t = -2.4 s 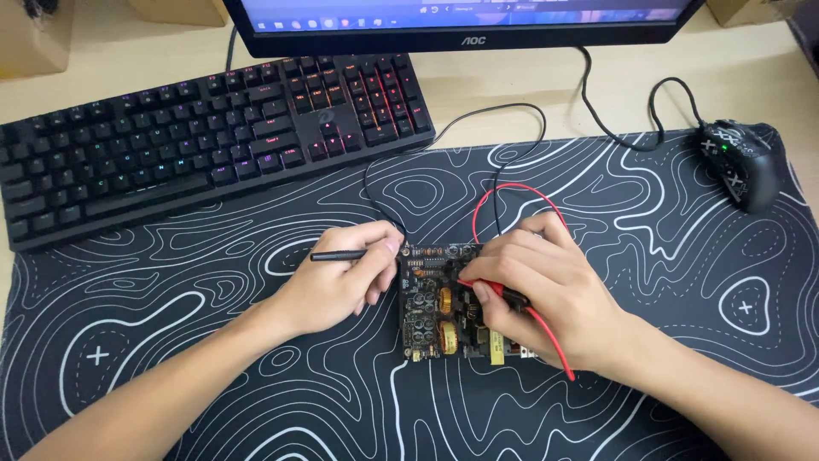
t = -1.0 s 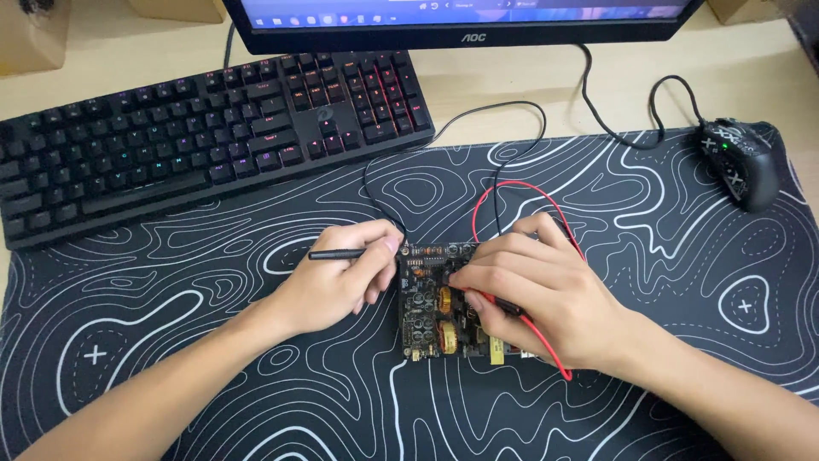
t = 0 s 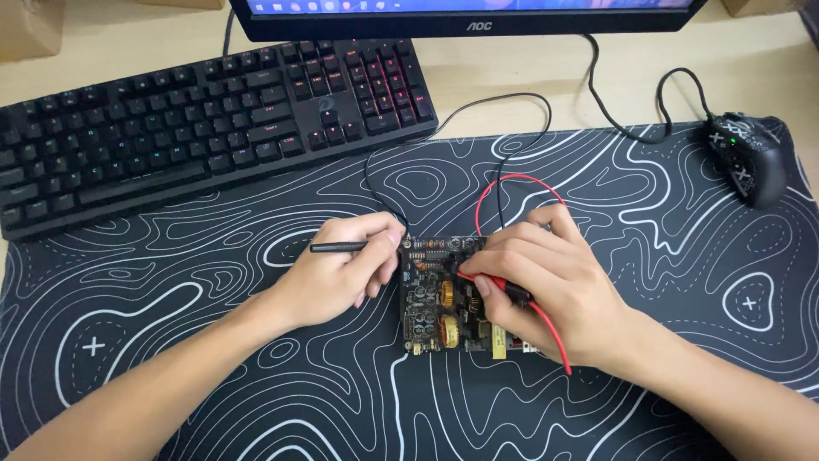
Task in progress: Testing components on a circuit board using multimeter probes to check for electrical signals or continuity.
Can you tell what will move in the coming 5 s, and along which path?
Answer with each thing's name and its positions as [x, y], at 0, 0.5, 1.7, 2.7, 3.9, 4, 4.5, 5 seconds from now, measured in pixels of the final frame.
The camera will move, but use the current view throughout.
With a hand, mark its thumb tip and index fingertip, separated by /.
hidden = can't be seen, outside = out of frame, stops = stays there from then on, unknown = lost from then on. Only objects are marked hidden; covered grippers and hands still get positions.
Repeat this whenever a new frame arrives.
red multimeter probe: [495, 282] [504, 284] [498, 267] [502, 265] [491, 295] [492, 294] [496, 288] [499, 285]
right hand: [478, 275]/[471, 277] [485, 275]/[477, 275] [478, 263]/[466, 267] [485, 260]/[474, 266] [469, 288]/[457, 286] [469, 287]/[459, 285] [476, 279]/[470, 283] [479, 277]/[473, 281]

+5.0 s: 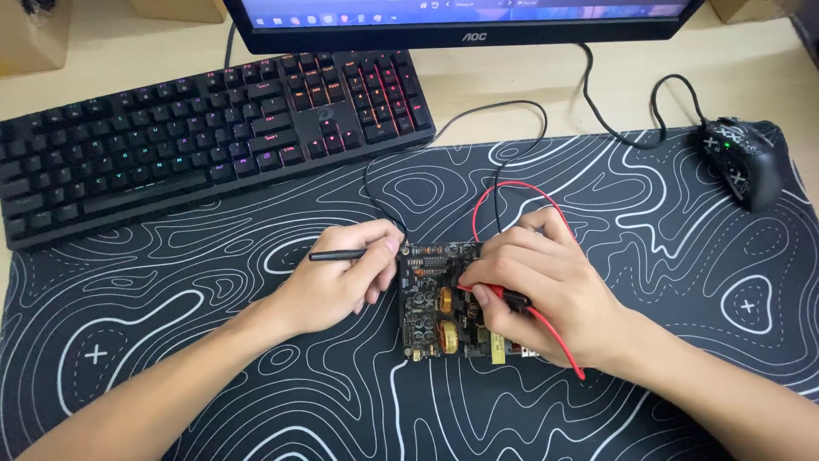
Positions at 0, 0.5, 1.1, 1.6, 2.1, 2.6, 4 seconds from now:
red multimeter probe: [495, 291] [498, 290] [501, 289] [504, 288] [506, 288] [529, 231] [512, 258]
right hand: [476, 283]/[470, 287] [478, 282]/[472, 286] [482, 280]/[475, 287] [486, 278]/[479, 285] [491, 277]/[482, 285] [519, 222]/[499, 233] [493, 249]/[489, 261]

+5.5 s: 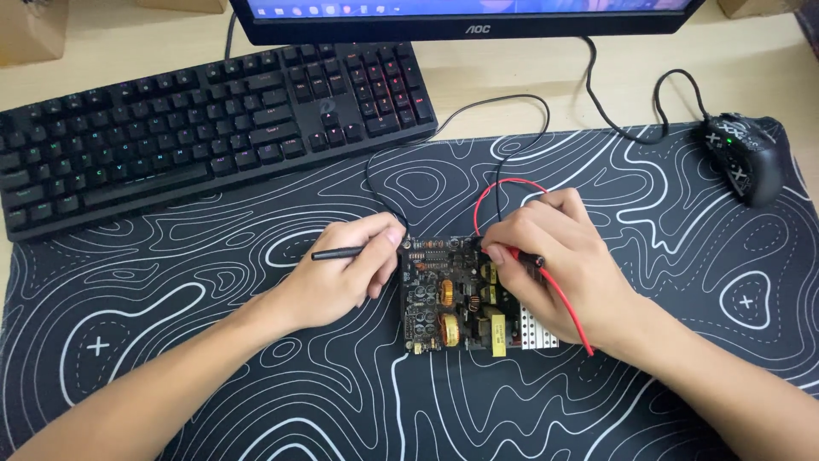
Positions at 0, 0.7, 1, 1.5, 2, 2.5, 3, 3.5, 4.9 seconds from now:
right hand: [496, 245]/[495, 255] [499, 244]/[494, 253] [504, 241]/[496, 248] [505, 241]/[492, 247] [497, 243]/[484, 248] [486, 244]/[476, 248] [487, 242]/[483, 251] [485, 244]/[482, 251] [501, 243]/[490, 256]

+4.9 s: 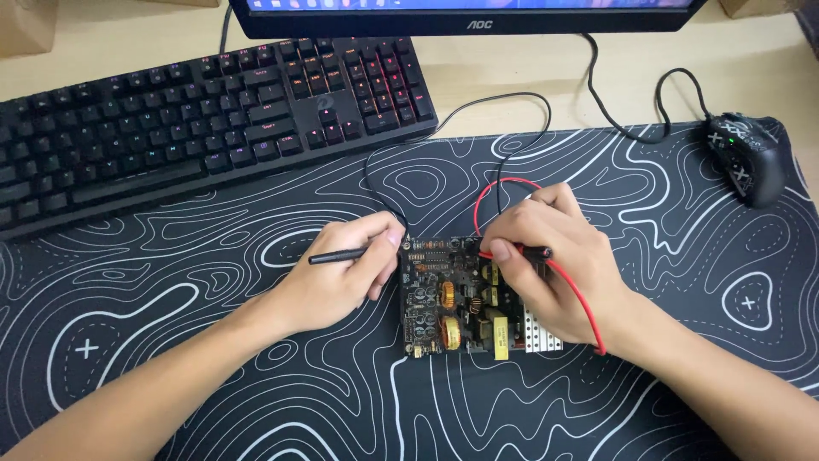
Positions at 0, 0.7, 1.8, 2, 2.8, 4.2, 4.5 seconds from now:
red multimeter probe: [516, 252] [516, 259] [519, 252] [514, 249] [497, 250] [508, 234] [508, 234]
right hand: [504, 243]/[493, 256] [501, 248]/[495, 264] [504, 242]/[494, 255] [499, 242]/[491, 254] [481, 252]/[480, 253] [499, 230]/[491, 242] [499, 230]/[489, 241]

